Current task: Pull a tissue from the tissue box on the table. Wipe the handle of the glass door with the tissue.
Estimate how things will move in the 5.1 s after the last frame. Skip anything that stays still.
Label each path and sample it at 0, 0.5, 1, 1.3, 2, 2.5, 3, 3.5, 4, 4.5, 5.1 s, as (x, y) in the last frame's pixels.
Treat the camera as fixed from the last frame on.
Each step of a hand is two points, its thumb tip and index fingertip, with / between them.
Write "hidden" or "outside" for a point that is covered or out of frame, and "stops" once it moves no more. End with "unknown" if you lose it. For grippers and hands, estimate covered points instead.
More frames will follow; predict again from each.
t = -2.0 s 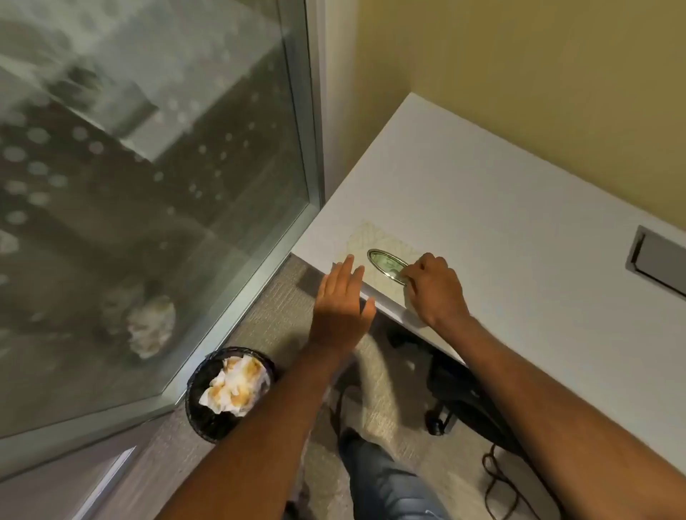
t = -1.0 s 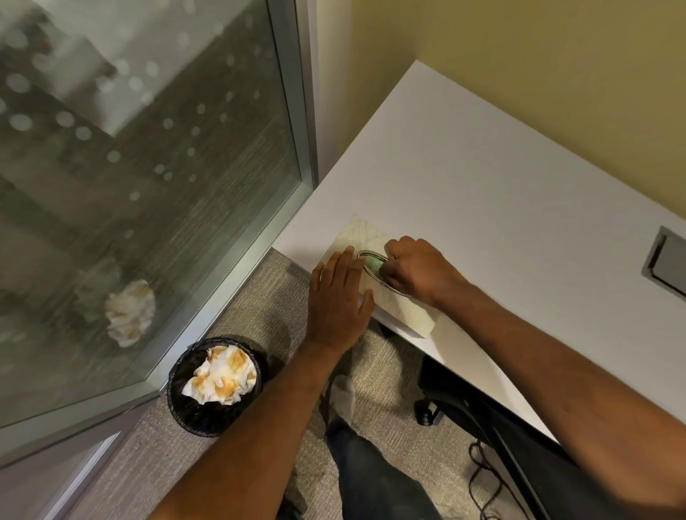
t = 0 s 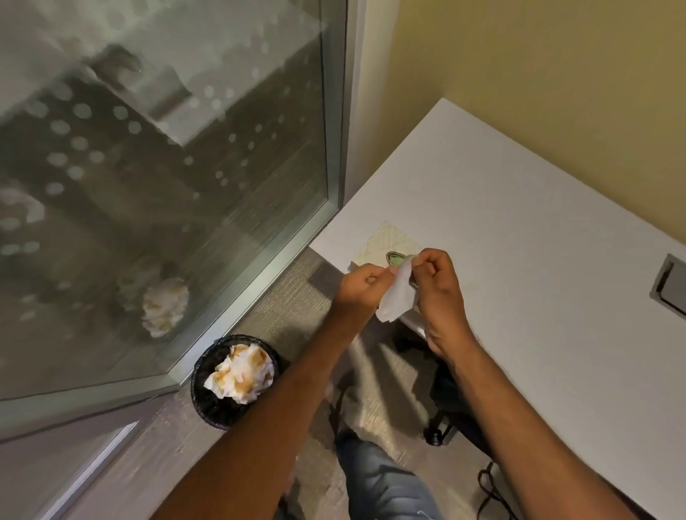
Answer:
white tissue: (398, 293) (149, 442) outside outside outside outside outside outside outside outside outside
left hand: (393, 276)/(385, 290) (110, 408)/(119, 420) outside outside outside unknown
right hand: (415, 261)/(411, 262) (143, 410)/(139, 423) outside outside outside outside outside outside outside outside outside

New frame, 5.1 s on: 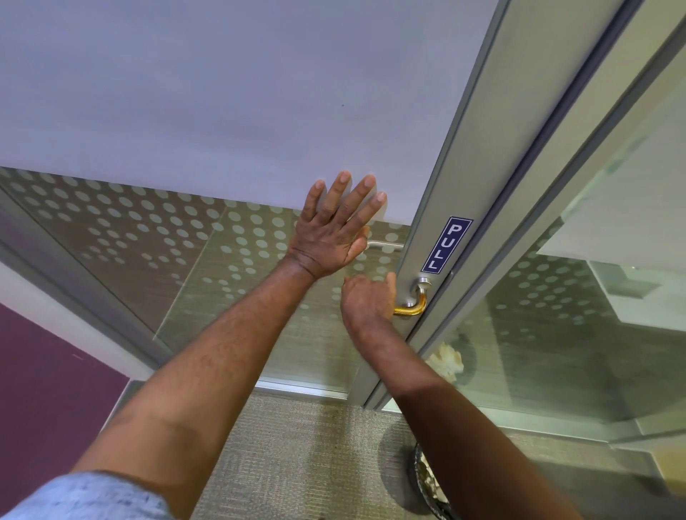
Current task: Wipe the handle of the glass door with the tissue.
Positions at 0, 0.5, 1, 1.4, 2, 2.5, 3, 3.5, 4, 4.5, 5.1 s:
white tissue: (367, 304) (374, 308) (357, 298) (393, 313) (393, 312) (392, 311) (410, 305) (415, 307) (420, 306) (421, 303) (411, 302)
right hand: (352, 285)/(354, 292) (372, 309)/(394, 306) (353, 300)/(377, 304) (389, 309)/(409, 302) (351, 281)/(357, 288) (390, 319)/(403, 301) (426, 298)/(425, 293) (422, 300)/(411, 298) (420, 306)/(413, 297) (433, 293)/(421, 296) (420, 293)/(408, 294)

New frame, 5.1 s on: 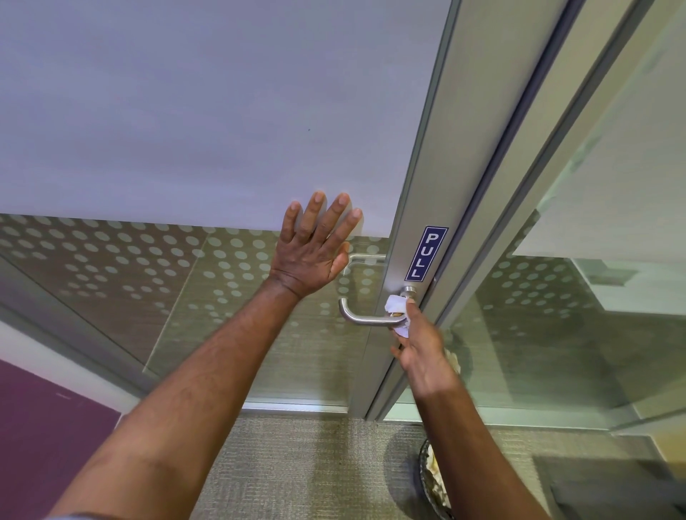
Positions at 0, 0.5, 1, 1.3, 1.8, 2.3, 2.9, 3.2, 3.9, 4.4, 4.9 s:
white tissue: (398, 312) (403, 308) (399, 305) (406, 306) (400, 306) (404, 311) (399, 306) (385, 323) (363, 319) (348, 317) (403, 319)
right hand: (405, 303)/(394, 304) (409, 302)/(405, 306) (395, 299)/(393, 300) (408, 298)/(404, 306) (393, 306)/(391, 305) (407, 299)/(406, 306) (393, 313)/(411, 295) (389, 335)/(388, 305) (344, 310)/(346, 302) (358, 329)/(359, 303) (418, 322)/(404, 305)

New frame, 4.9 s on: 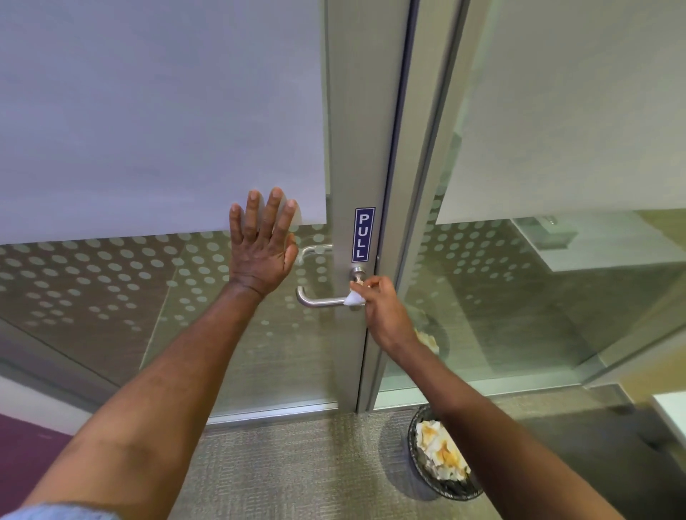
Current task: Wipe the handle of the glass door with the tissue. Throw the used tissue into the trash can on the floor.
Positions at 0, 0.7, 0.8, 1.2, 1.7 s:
white tissue: (355, 297) (466, 343) (476, 354) (505, 395) hidden
left hand: (288, 239)/(283, 196) (411, 331)/(408, 299) (430, 350)/(426, 320) (462, 395)/(456, 368) (468, 409)/(459, 385)
right hand: (368, 297)/(355, 284) (475, 355)/(471, 344) (487, 368)/(483, 357) (512, 397)/(514, 397) (526, 418)/(519, 417)

